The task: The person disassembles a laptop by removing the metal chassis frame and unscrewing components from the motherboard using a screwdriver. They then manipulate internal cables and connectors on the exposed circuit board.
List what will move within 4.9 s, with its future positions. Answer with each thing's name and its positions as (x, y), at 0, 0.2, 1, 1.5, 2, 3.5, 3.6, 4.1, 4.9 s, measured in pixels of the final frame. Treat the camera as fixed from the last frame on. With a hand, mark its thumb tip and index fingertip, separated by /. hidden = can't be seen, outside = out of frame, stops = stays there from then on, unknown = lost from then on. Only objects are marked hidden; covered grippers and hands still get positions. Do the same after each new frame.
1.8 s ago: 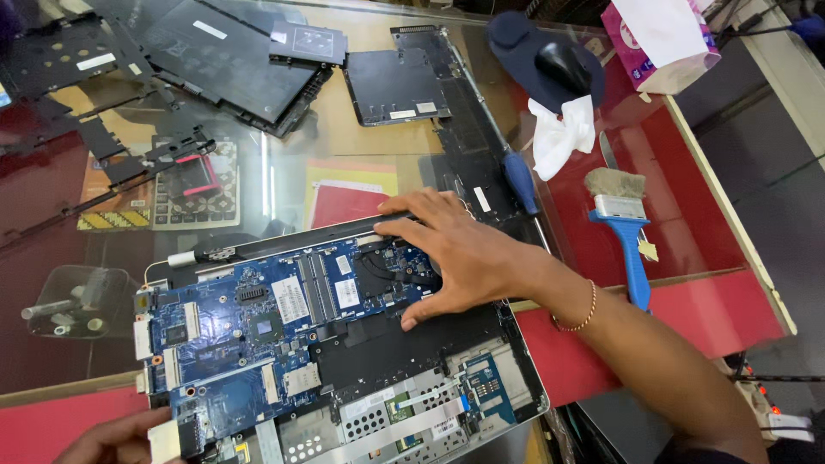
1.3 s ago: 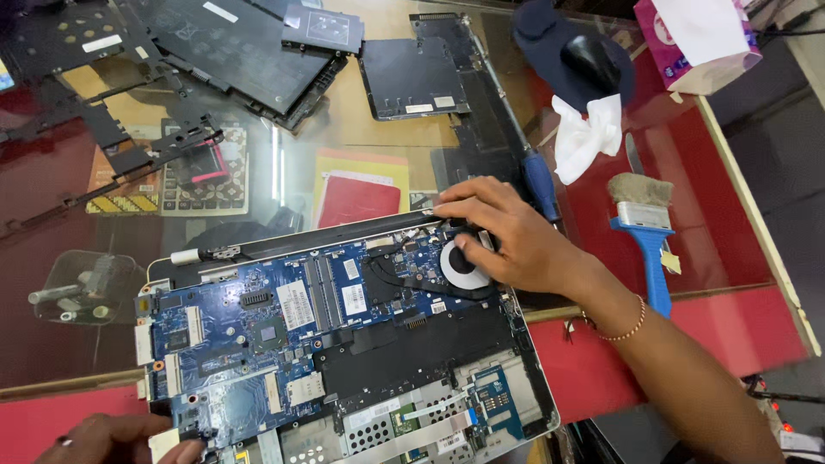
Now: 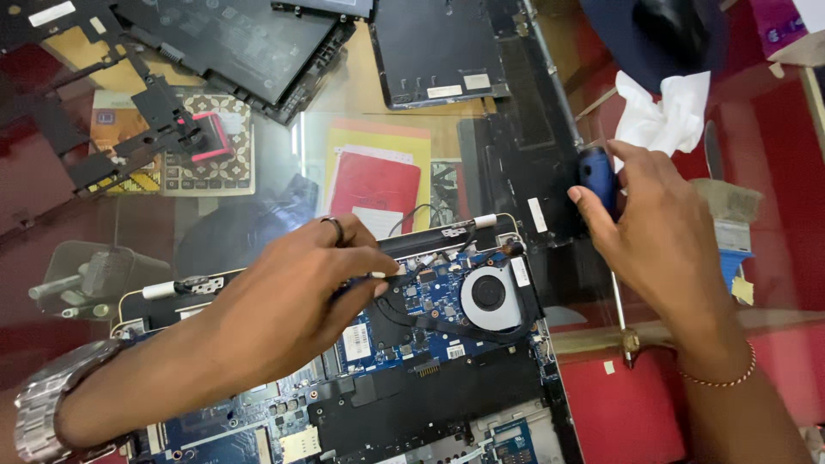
blue-handled screwdriver: (603, 213) (597, 213) (588, 290) (546, 284) (534, 304) (525, 347) (545, 343) (518, 418) (440, 322)
left hand: (380, 284)/(399, 271) (391, 277)/(394, 275) (363, 360)/(413, 323) (381, 358)/(415, 334) (381, 352)/(413, 332) (424, 385)/(401, 364) (422, 384)/(398, 366) (419, 403)/(430, 386) (401, 382)/(417, 364)
right hand: (579, 194)/(603, 164) (573, 198)/(596, 174) (623, 343)/(653, 233) (542, 334)/(643, 197) (517, 358)/(630, 235) outside/(643, 271) (470, 390)/(583, 282) outside/(617, 336) (398, 363)/(440, 238)

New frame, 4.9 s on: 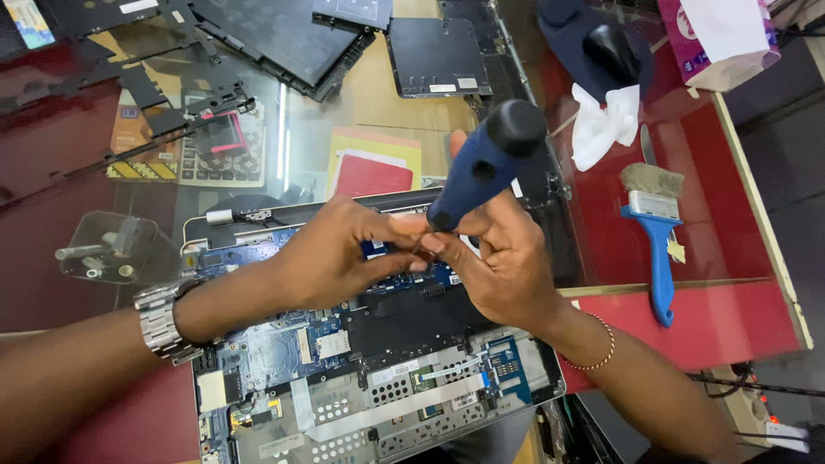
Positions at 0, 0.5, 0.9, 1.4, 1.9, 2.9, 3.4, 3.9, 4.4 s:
blue-handled screwdriver: (462, 191) (506, 170) (549, 165) (561, 145) (657, 101) (573, 141) (564, 139) (549, 149) (514, 194)
left hand: (424, 269)/(435, 257) (407, 277)/(415, 241) (403, 269)/(405, 271) (405, 268)/(405, 247) (415, 269)/(409, 251) (403, 275)/(397, 266) (395, 261)/(400, 253) (406, 265)/(403, 246) (410, 270)/(433, 254)
right hand: (427, 239)/(456, 153) (439, 221)/(437, 207) (476, 207)/(476, 181) (499, 184)/(500, 161) (582, 136)/(577, 116) (524, 172)/(516, 151) (520, 169)/(513, 151) (506, 180)/(498, 160) (458, 230)/(450, 210)

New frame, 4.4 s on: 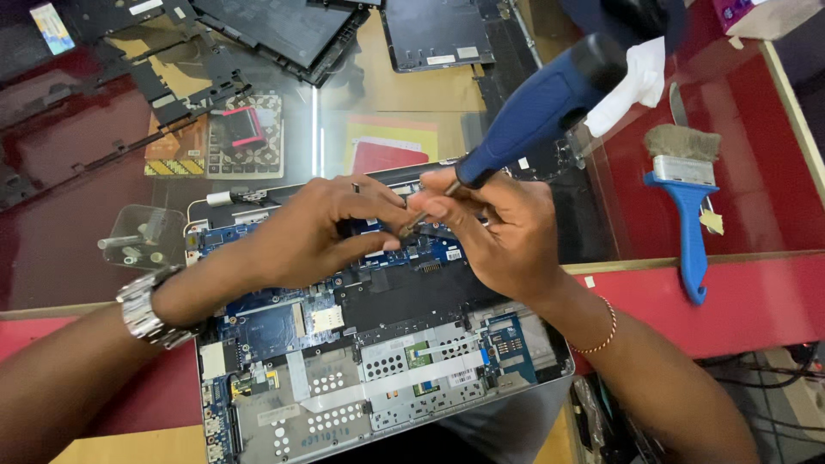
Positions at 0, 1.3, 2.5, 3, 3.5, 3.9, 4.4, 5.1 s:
blue-handled screwdriver: (491, 155) (466, 164) (469, 175) (481, 147) (462, 165) (464, 156) (462, 152) (460, 171)
left hand: (396, 243)/(418, 226) (408, 243)/(399, 231) (411, 245)/(396, 235) (395, 243)/(409, 226) (403, 238)/(405, 231) (400, 242)/(400, 237) (400, 242)/(396, 236) (402, 249)/(391, 239)
right hand: (434, 196)/(427, 177) (397, 222)/(408, 187) (399, 225)/(417, 170) (418, 202)/(424, 172) (408, 212)/(410, 182) (409, 208)/(415, 179) (408, 207)/(414, 178) (395, 240)/(405, 203)

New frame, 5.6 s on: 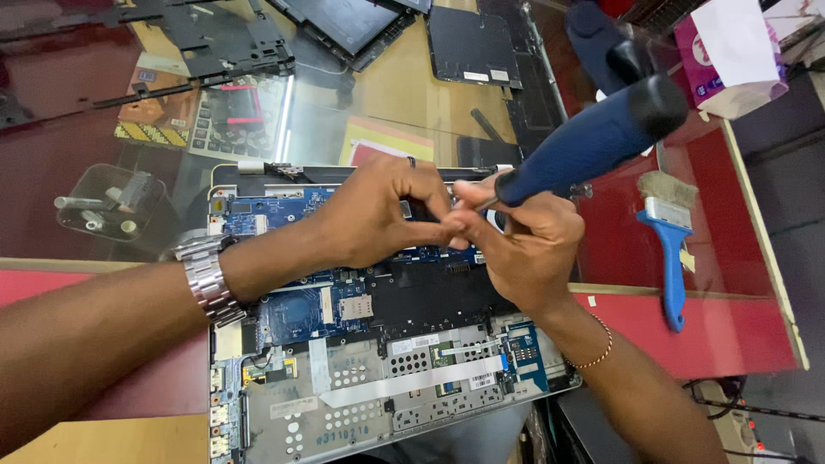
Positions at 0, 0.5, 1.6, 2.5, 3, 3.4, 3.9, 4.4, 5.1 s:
blue-handled screwdriver: (544, 169) (533, 150) (541, 149) (535, 157) (532, 160) (506, 179) (519, 163) (522, 153) (595, 152)
left hand: (467, 242)/(459, 235) (466, 234)/(460, 224) (456, 230)/(462, 225) (459, 234)/(455, 225) (460, 234)/(459, 235) (454, 237)/(439, 226) (463, 236)/(457, 220) (462, 228)/(465, 213) (427, 231)/(448, 227)
right hand: (453, 223)/(467, 184) (460, 208)/(475, 167) (477, 201)/(484, 161) (470, 205)/(477, 168) (466, 212)/(472, 181) (453, 220)/(464, 199) (460, 211)/(470, 187) (467, 205)/(476, 174) (512, 187)/(525, 152)

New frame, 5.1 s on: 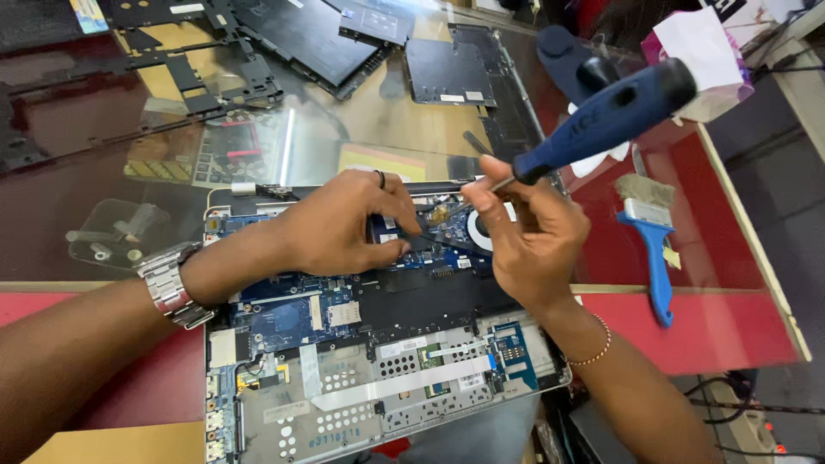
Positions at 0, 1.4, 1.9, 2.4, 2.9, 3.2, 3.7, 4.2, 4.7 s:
blue-handled screwdriver: (547, 155) (615, 95) (606, 100) (588, 104) (590, 103) (577, 109) (565, 111) (562, 109) (551, 112)
left hand: (406, 239)/(425, 234) (402, 248)/(410, 239) (413, 242)/(417, 227) (419, 241)/(419, 227) (409, 247)/(419, 235) (415, 241)/(421, 233) (430, 243)/(417, 225) (409, 244)/(416, 239) (413, 241)/(415, 224)
right hand: (477, 192)/(486, 159) (550, 133)/(558, 109) (542, 139)/(546, 114) (530, 140)/(531, 117) (532, 141)/(534, 117) (527, 144)/(525, 123) (517, 147)/(514, 126) (512, 150)/(509, 130) (508, 154)/(505, 132)

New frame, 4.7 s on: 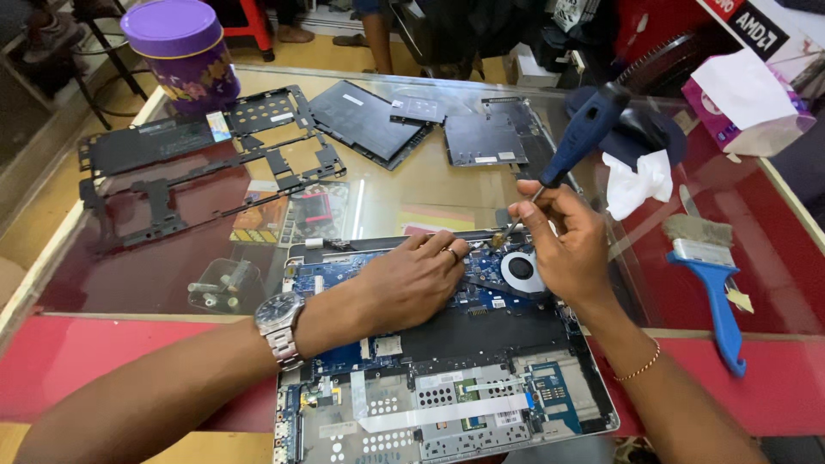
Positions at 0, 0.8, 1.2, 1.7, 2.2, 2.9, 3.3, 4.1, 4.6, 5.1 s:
blue-handled screwdriver: (559, 165) (561, 166) (554, 170) (555, 170) (554, 171) (561, 173) (554, 172) (532, 199) (526, 201) (523, 214)
right hand: (526, 203)/(522, 185) (531, 201)/(527, 184) (528, 203)/(522, 189) (531, 203)/(523, 188) (530, 204)/(522, 188) (533, 204)/(527, 186) (530, 204)/(524, 187) (502, 231)/(496, 220) (496, 234)/(492, 221) (485, 250)/(489, 237)

